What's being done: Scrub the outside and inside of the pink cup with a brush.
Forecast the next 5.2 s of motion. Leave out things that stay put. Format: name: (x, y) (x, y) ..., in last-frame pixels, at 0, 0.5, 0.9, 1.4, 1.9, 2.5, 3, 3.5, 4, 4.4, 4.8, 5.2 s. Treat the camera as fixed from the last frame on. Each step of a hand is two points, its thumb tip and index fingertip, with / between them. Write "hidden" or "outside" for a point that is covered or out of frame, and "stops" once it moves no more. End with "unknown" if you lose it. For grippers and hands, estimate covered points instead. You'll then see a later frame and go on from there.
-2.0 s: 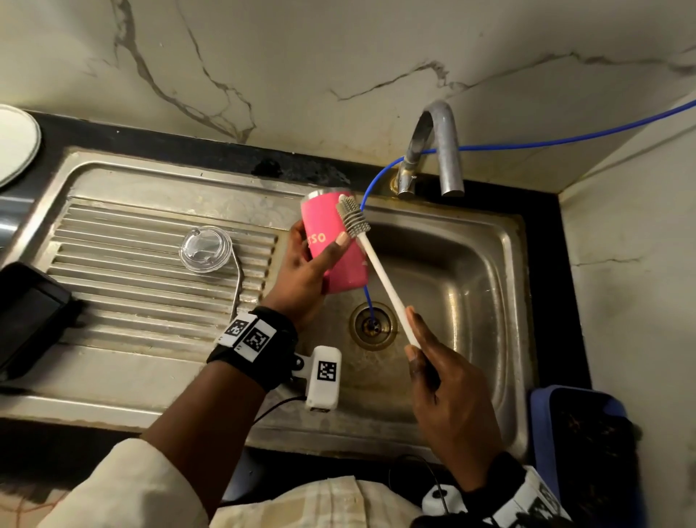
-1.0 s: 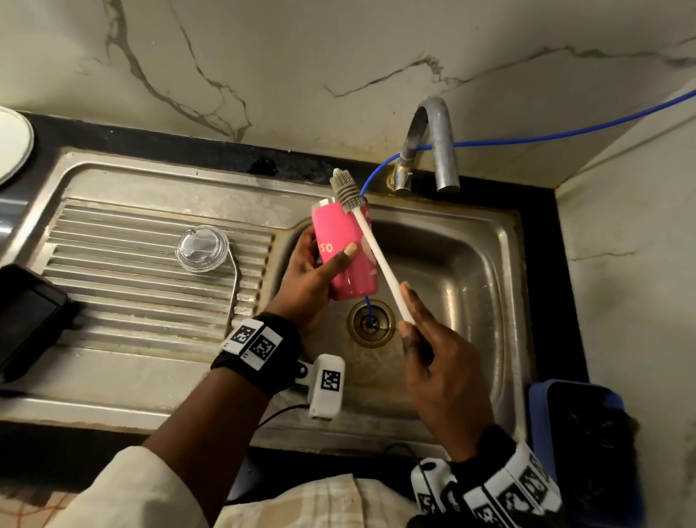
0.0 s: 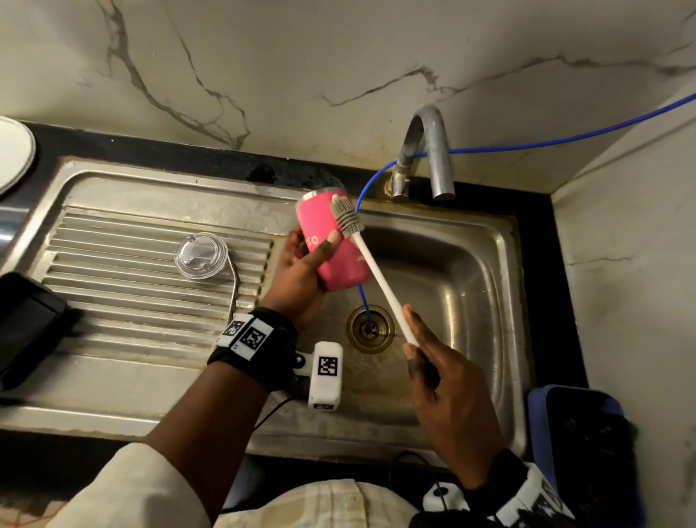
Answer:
pink tumbler cup with bear face: (333, 240) (326, 235) (331, 233) (333, 236) (329, 228) (337, 243) (337, 242) (350, 247) (347, 247) (340, 241) (339, 243) (334, 238)
white bottle brush with grey bristles: (381, 279) (382, 285) (374, 264) (380, 274) (382, 278) (385, 273) (379, 264) (386, 258) (383, 258) (386, 264) (386, 270) (383, 274)
left hand: (335, 240)/(323, 223) (330, 235)/(320, 220) (332, 229)/(329, 218) (338, 231)/(335, 223) (329, 224)/(332, 217) (345, 244)/(335, 225) (339, 242)/(335, 225) (348, 248)/(343, 225) (343, 244)/(339, 223) (348, 245)/(336, 222) (347, 246)/(335, 221) (340, 241)/(334, 224)
right hand: (407, 350)/(410, 308) (408, 358)/(410, 313) (402, 337)/(407, 293) (405, 351)/(408, 308) (407, 357)/(410, 314) (411, 349)/(414, 305) (404, 342)/(410, 298) (411, 337)/(418, 294) (408, 335)/(414, 293) (414, 339)/(419, 296) (411, 344)/(415, 301) (409, 350)/(414, 306)

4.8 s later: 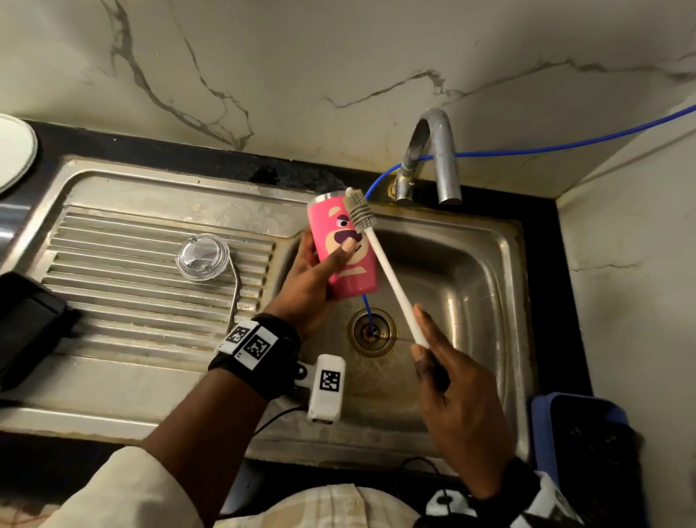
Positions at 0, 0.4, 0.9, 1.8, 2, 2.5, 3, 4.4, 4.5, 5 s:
pink tumbler cup with bear face: (343, 245) (337, 240) (341, 246) (343, 247) (327, 237) (329, 238) (330, 236) (335, 229) (342, 235) (346, 238)
white bottle brush with grey bristles: (390, 273) (387, 278) (386, 276) (381, 271) (378, 283) (381, 284) (381, 283) (387, 265) (389, 253) (389, 250)
left hand: (350, 248)/(339, 223) (344, 243)/(338, 226) (346, 246)/(339, 232) (345, 248)/(339, 229) (332, 239)/(317, 216) (333, 238)/(315, 214) (331, 236)/(317, 214) (329, 224)/(323, 206) (337, 230)/(331, 210) (341, 232)/(339, 213)
right hand: (416, 349)/(420, 306) (413, 356)/(419, 311) (411, 348)/(415, 305) (408, 346)/(414, 301) (405, 357)/(409, 312) (407, 361)/(411, 315) (407, 355)/(409, 311) (411, 337)/(416, 294) (414, 326)/(420, 281) (405, 326)/(416, 283)

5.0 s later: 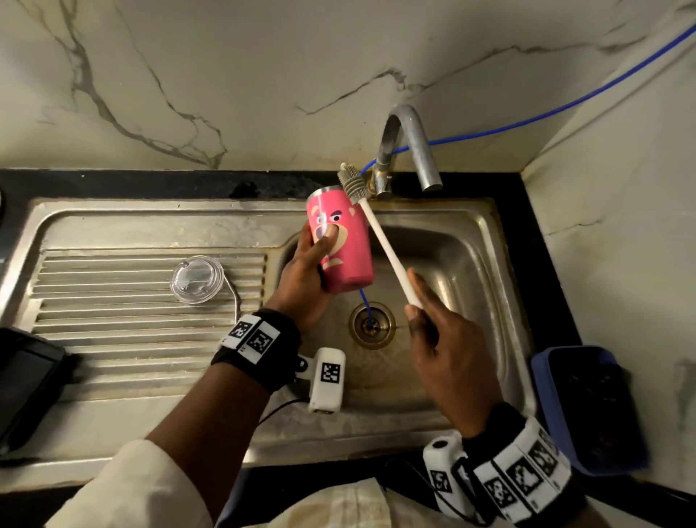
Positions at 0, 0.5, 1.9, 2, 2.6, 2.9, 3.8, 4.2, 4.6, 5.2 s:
pink tumbler cup with bear face: (339, 238) (335, 226) (341, 243) (359, 247) (343, 238) (355, 245) (350, 245) (344, 245) (342, 241) (348, 246)
white bottle brush with grey bristles: (384, 243) (385, 250) (395, 278) (407, 255) (396, 266) (405, 249) (391, 252) (395, 262) (396, 269) (394, 255)
left hand: (336, 234)/(328, 216) (338, 217)/(327, 205) (344, 235)/(331, 221) (361, 242)/(349, 223) (341, 229)/(332, 217) (368, 243)/(348, 225) (357, 242)/(347, 228) (352, 242)/(340, 231) (344, 240)/(332, 230) (348, 227)/(337, 225)
right hand: (410, 311)/(414, 269) (418, 323)/(421, 279) (425, 341)/(426, 298) (432, 322)/(435, 281) (426, 336)/(425, 292) (431, 317)/(433, 276) (421, 322)/(423, 279) (426, 329)/(427, 286) (429, 334)/(426, 293) (426, 328)/(428, 284)

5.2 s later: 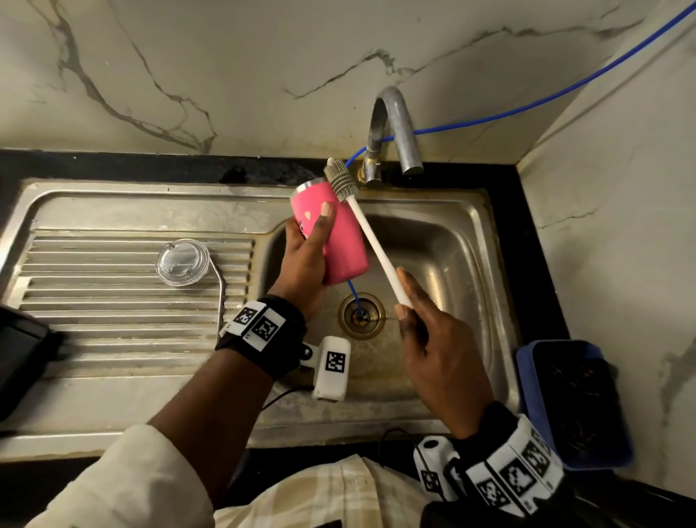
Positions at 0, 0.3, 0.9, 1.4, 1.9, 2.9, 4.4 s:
white bottle brush with grey bristles: (372, 238) (373, 248) (367, 268) (371, 267) (375, 251) (375, 248) (377, 265)
left hand: (329, 210)/(320, 209) (326, 214)/(322, 209) (306, 207)/(308, 207) (307, 210)/(310, 209) (337, 214)/(321, 215) (320, 210)/(317, 199) (333, 227)/(314, 199)
right hand: (402, 313)/(405, 269) (401, 318)/(404, 275) (396, 339)/(400, 293) (398, 339)/(401, 293) (402, 323)/(406, 279) (401, 324)/(406, 281) (399, 339)/(402, 295)

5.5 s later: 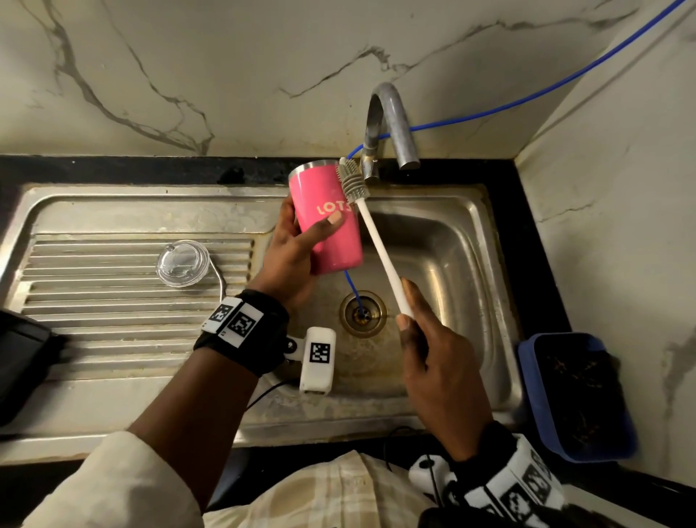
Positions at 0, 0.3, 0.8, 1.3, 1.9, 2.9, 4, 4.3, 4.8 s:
pink tumbler cup with bear face: (326, 217) (326, 220) (327, 223) (323, 214) (325, 221) (323, 218) (319, 219) (308, 219) (313, 219)
white bottle brush with grey bristles: (380, 245) (380, 249) (378, 241) (381, 244) (376, 247) (375, 246) (371, 268) (366, 285) (365, 276)
left hand: (336, 223)/(316, 192) (331, 222)/(317, 195) (337, 224)/(322, 200) (329, 215)/(311, 194) (337, 223)/(318, 197) (322, 214)/(318, 205) (311, 199)/(327, 205) (298, 202)/(301, 204) (302, 203)/(301, 203)
right hand: (402, 321)/(406, 279) (404, 324)/(407, 282) (402, 317)/(407, 277) (406, 319)/(409, 277) (403, 325)/(405, 280) (398, 325)/(400, 283) (402, 356)/(400, 300) (399, 367)/(398, 310) (396, 356)/(394, 301)

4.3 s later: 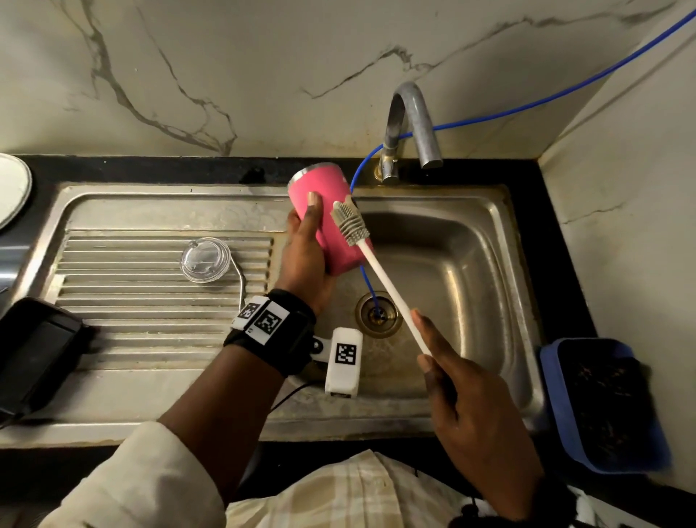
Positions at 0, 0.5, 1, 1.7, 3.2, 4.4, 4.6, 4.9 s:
pink tumbler cup with bear face: (328, 218) (333, 218) (337, 216) (343, 212) (332, 205) (331, 210) (324, 211) (321, 210)
white bottle brush with grey bristles: (386, 283) (386, 274) (389, 275) (404, 282) (400, 273) (398, 277) (402, 290) (402, 292)
left hand: (319, 201)/(321, 203) (323, 201)/(321, 202) (325, 200)/(319, 199) (329, 197)/(331, 192) (334, 187)/(332, 197) (334, 191)/(318, 207) (331, 192)/(314, 206) (326, 192)/(313, 205)
right hand: (419, 366)/(418, 309) (415, 355)/(415, 300) (420, 355)/(420, 301) (433, 368)/(431, 314) (432, 356)/(432, 305) (429, 363)/(428, 309) (432, 371)/(430, 315) (435, 375)/(432, 320)

